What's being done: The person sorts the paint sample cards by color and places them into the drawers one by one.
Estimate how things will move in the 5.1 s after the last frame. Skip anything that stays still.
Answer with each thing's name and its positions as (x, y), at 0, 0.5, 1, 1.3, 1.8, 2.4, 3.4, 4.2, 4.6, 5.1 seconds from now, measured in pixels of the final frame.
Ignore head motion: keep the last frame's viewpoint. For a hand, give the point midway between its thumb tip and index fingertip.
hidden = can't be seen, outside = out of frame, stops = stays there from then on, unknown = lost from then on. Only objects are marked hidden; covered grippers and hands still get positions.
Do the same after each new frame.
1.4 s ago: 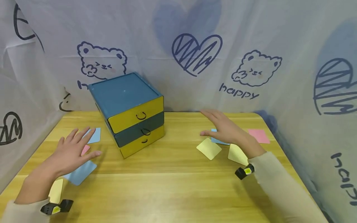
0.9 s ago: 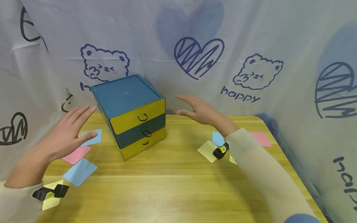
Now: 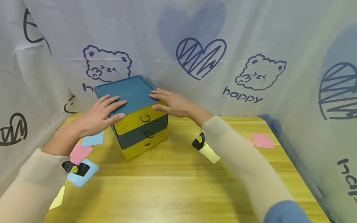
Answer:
blue and yellow drawer cabinet: (133, 115) (143, 118) (157, 119) (165, 120) (178, 123) stops
yellow drawer with loop handle: (141, 118) (149, 122) (161, 125) (169, 127) (179, 132) (179, 131) (179, 131) (179, 143) (179, 151) (180, 158)
right hand: (151, 102) (160, 104) (173, 108) (183, 112) (195, 119) (203, 122) (178, 137) (176, 153) (176, 168) (181, 183)

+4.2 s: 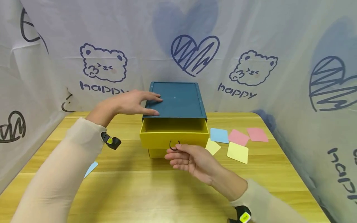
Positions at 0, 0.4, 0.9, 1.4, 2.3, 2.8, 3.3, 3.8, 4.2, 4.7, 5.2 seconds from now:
yellow drawer with loop handle: (175, 138) (175, 146) (176, 153) stops
yellow paint sample card: (213, 147) (213, 147) (213, 147) (213, 147) (213, 147) (213, 147) (213, 146) (216, 149) (216, 147) (219, 143) (223, 132)
right hand: (172, 146) (172, 160) (176, 173) (197, 172) (218, 140) (211, 143) (213, 142) (207, 144) (210, 144) (214, 142) (222, 132)

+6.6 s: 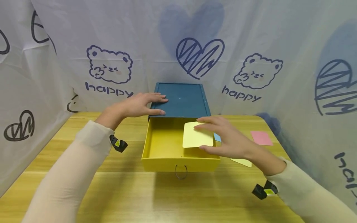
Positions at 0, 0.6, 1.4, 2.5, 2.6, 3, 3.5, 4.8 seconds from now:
right hand: (195, 137) (194, 135) (209, 131) (235, 139) (236, 140) (238, 147) (238, 153) (237, 154)

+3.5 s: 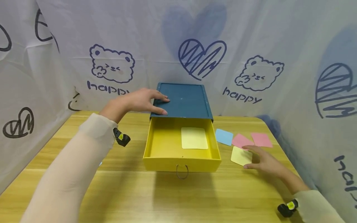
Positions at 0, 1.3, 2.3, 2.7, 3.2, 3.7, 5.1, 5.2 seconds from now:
yellow paint sample card: (242, 157) (242, 156) (242, 144) (239, 140) (220, 139) (193, 136) (168, 136) (168, 136)
right hand: (238, 154) (237, 155) (238, 145) (235, 140) (218, 142) (193, 139) (198, 129) (205, 127)

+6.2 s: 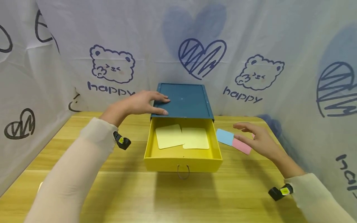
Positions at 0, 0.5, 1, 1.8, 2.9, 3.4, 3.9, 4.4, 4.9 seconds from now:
yellow paint sample card: (41, 186) (41, 186) (41, 186) (41, 186) (41, 186) (41, 186) (63, 192) (61, 190) (59, 187)
left hand: (168, 108) (168, 107) (157, 104) (118, 114) (74, 164) (70, 183) (71, 185) (72, 184) (70, 181)
right hand: (230, 130) (232, 127) (221, 112) unknown

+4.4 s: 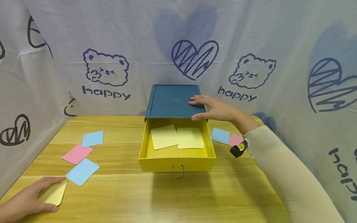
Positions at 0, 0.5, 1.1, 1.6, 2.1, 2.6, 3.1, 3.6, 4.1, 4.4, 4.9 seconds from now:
yellow paint sample card: (53, 193) (52, 191) (51, 178) (63, 157) (97, 138) (139, 131) (172, 139) (172, 147) stops
left hand: (68, 188) (66, 185) (68, 173) (81, 154) (111, 138) (150, 133) (179, 140) (177, 143) (168, 147) (167, 163) (176, 180)

